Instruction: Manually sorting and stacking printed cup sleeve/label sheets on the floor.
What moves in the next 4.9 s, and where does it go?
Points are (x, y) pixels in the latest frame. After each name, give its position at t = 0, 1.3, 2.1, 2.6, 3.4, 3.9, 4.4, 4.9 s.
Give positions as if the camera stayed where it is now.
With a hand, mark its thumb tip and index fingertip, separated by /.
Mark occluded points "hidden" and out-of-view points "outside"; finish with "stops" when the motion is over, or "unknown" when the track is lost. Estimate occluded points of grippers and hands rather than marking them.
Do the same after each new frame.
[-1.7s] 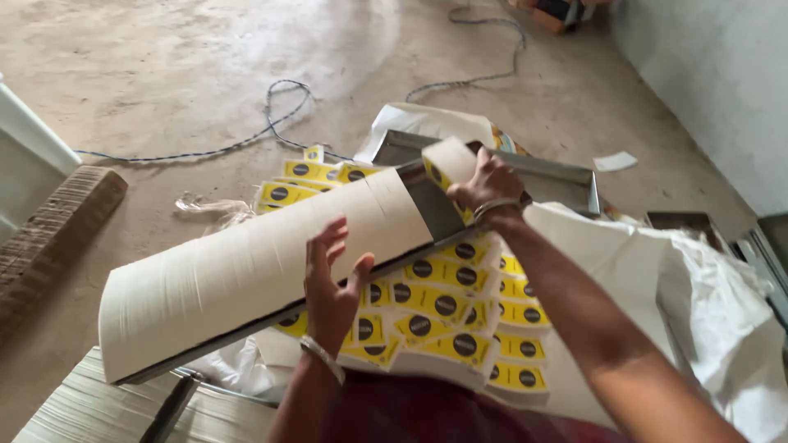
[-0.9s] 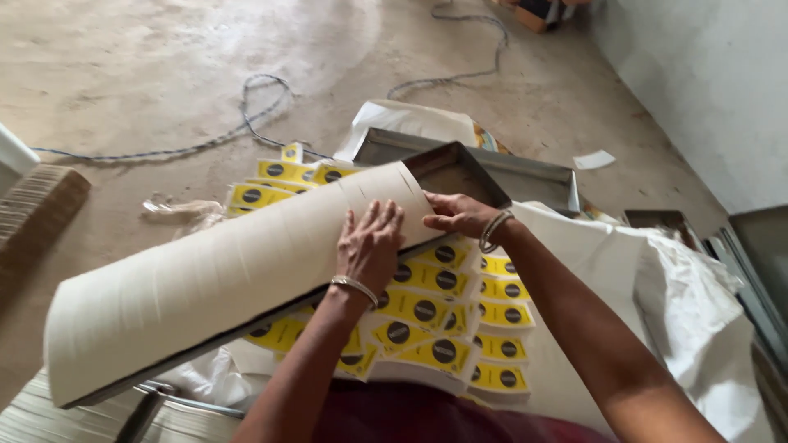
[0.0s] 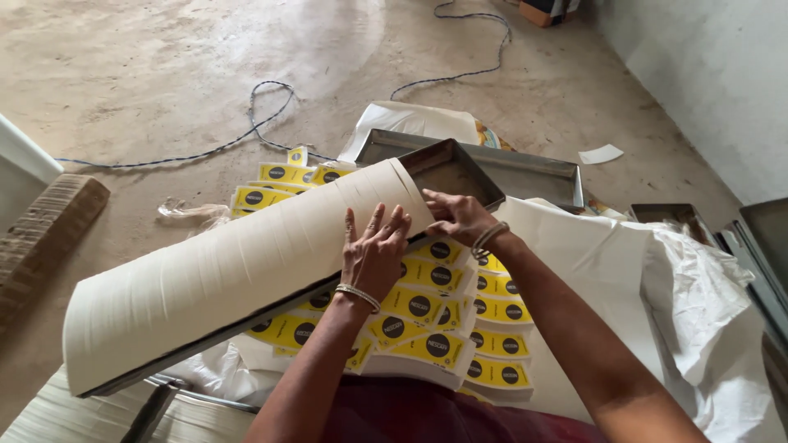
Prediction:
thin stack of yellow cup sleeves: hidden (511, 286) (511, 286) (511, 286) (511, 286) (511, 286) (511, 286) (532, 318)
left hand: (401, 243)/(407, 217) (523, 389)/(539, 375) (527, 415)/(518, 415) (535, 359)/(537, 362) (530, 356)/(535, 360) (537, 359)/(539, 361) (530, 360)/(530, 364) (529, 304)/(554, 310)
right hand: (429, 233)/(423, 191) (561, 404)/(561, 403) (514, 363)/(528, 363) (509, 375)/(517, 376) (519, 377)/(528, 384) (519, 380)/(531, 391) (517, 385)/(528, 395) (534, 334)/(545, 331)

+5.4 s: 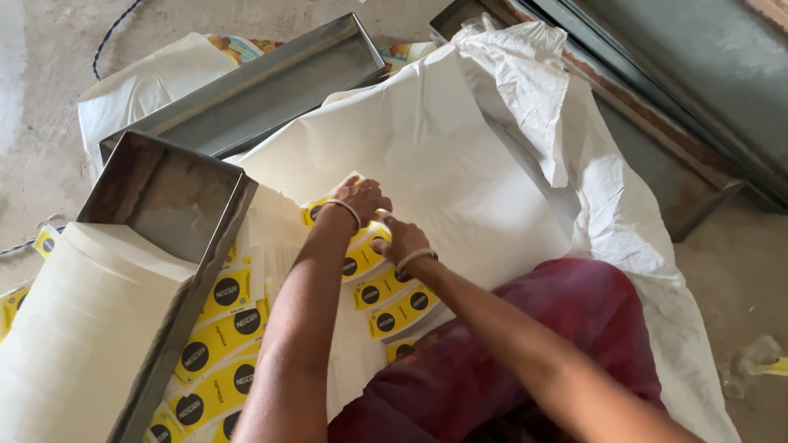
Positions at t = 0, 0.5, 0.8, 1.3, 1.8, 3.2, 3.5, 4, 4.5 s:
thin stack of yellow cup sleeves: (364, 236) (359, 255) (419, 237) (437, 193) stops
stack of yellow cup sleeves: hidden hidden hidden (342, 199) (351, 196) (369, 321) (387, 305) (415, 347) (412, 324)
left hand: (371, 215)/(388, 209) (367, 221)/(377, 210) (368, 223)/(381, 211) (350, 190)/(360, 166) (358, 201)/(345, 178) (350, 286)/(380, 272) (346, 292)/(388, 279) (383, 329)/(400, 312) (380, 311)/(386, 295)
right hand: (371, 245)/(382, 217) (365, 272)/(373, 247) (443, 228)/(443, 221) (429, 198)/(437, 192) (351, 214)/(375, 211) (443, 348)/(436, 342) (387, 320)/(400, 281) (435, 199)/(438, 191) (435, 199)/(441, 183)

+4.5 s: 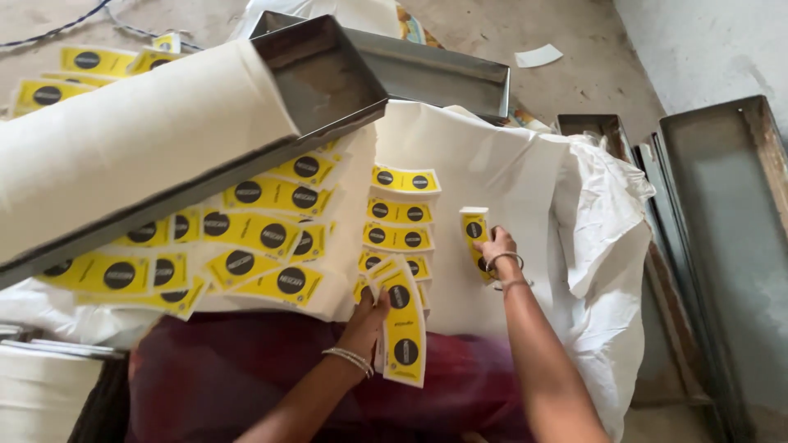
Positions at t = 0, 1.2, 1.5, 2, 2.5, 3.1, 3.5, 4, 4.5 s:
stack of yellow cup sleeves: (401, 320) (152, 315) (183, 274) (191, 254) (169, 250) (156, 263) (134, 271) (116, 281) (143, 284)
left hand: (387, 290)/(396, 283) outside/(71, 283) outside/(50, 254) (204, 301)/(103, 195) (157, 290)/(20, 167) (154, 305)/(61, 227) (137, 324)/(8, 225) (110, 333)/outside outside/(15, 272)
right hand: (473, 245)/(486, 238) (202, 356)/(138, 257) (228, 316)/(158, 221) (233, 293)/(190, 207) (221, 286)/(194, 200) (195, 297)/(180, 212) (216, 278)/(176, 213) (179, 316)/(168, 236) (219, 308)/(195, 232)

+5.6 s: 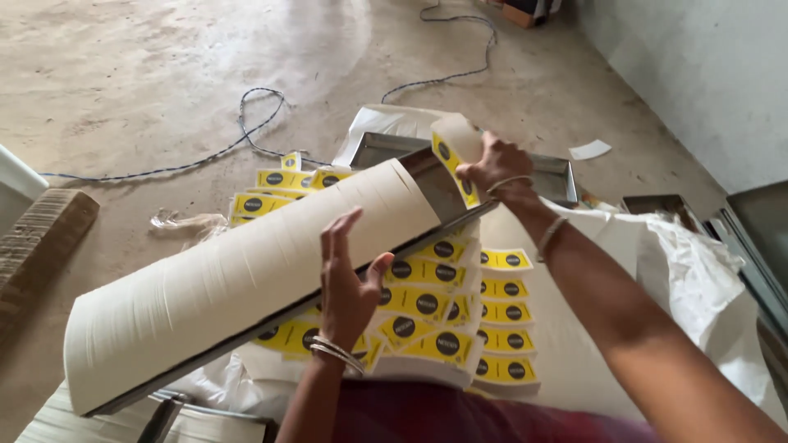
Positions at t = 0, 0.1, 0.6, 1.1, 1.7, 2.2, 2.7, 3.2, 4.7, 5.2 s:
stack of yellow cup sleeves: (457, 154) (440, 171) (426, 178) (428, 181) hidden hidden hidden hidden hidden hidden
stack of yellow cup sleeves: hidden hidden hidden hidden hidden (536, 245) (536, 244) (538, 245) (628, 288) (628, 288)
left hand: (388, 254)/(355, 207) (392, 244)/(375, 205) (440, 214)/(430, 182) (441, 220)/(433, 181) (445, 210)/(444, 176) (542, 278)/(547, 275) (499, 253)/(496, 242) (482, 260)/(481, 247) (535, 288)/(538, 284) (528, 344)/(531, 344)
right hand: (457, 172)/(482, 151) (436, 182)/(464, 163) (445, 216)/(439, 185) (452, 215)/(435, 183) (460, 207)/(468, 173) (529, 298)/(537, 290) (521, 254)/(529, 255) (513, 252)/(521, 261) (521, 356)/(530, 353) (520, 355)/(524, 360)

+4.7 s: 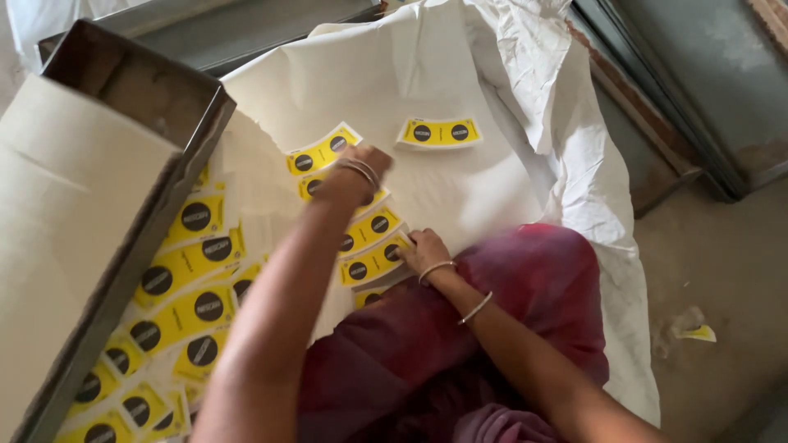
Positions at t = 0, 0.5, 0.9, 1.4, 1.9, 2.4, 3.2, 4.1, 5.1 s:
stack of yellow cup sleeves: (440, 133) (440, 133) (440, 133) (440, 133) (440, 133) (440, 133) (474, 143) (435, 162) outside
left hand: (373, 179)/(376, 171) (398, 236)/(404, 231) (398, 246)/(405, 239) (379, 249)/(404, 241) (385, 240)/(401, 237) (387, 239)/(401, 232) (417, 178)/(418, 166) (444, 170)/(430, 167) outside
right hand: (397, 250)/(407, 240) (397, 249)/(406, 246) (389, 271)/(400, 264) (388, 284)/(408, 276) (401, 283)/(409, 260) (382, 271)/(400, 263) (497, 146)/(492, 152) (435, 174)/(436, 146) (220, 424)/(94, 358)

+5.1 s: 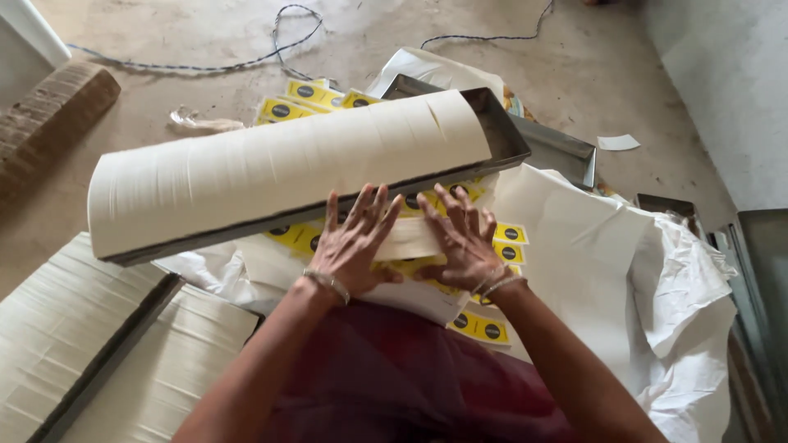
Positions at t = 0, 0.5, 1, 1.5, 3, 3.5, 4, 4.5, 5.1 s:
stack of yellow cup sleeves: (409, 240) (391, 207) (391, 219) (386, 228) (379, 231) (387, 231) (392, 234) (422, 234) (418, 234)
left hand: (402, 282)/(393, 193) (400, 254)/(353, 161) (376, 259)/(329, 182) (341, 244)/(340, 198) (381, 262)/(325, 182) (361, 244)/(341, 202) (403, 253)/(376, 190) (402, 267)/(400, 194) (400, 264)/(397, 189)
right hand: (416, 283)/(421, 196) (384, 238)/(367, 173) (421, 253)/(418, 196) (405, 261)/(396, 197) (413, 265)/(410, 218) (410, 269)/(392, 205) (404, 266)/(394, 199) (480, 221)/(464, 195) (470, 204)/(450, 189)

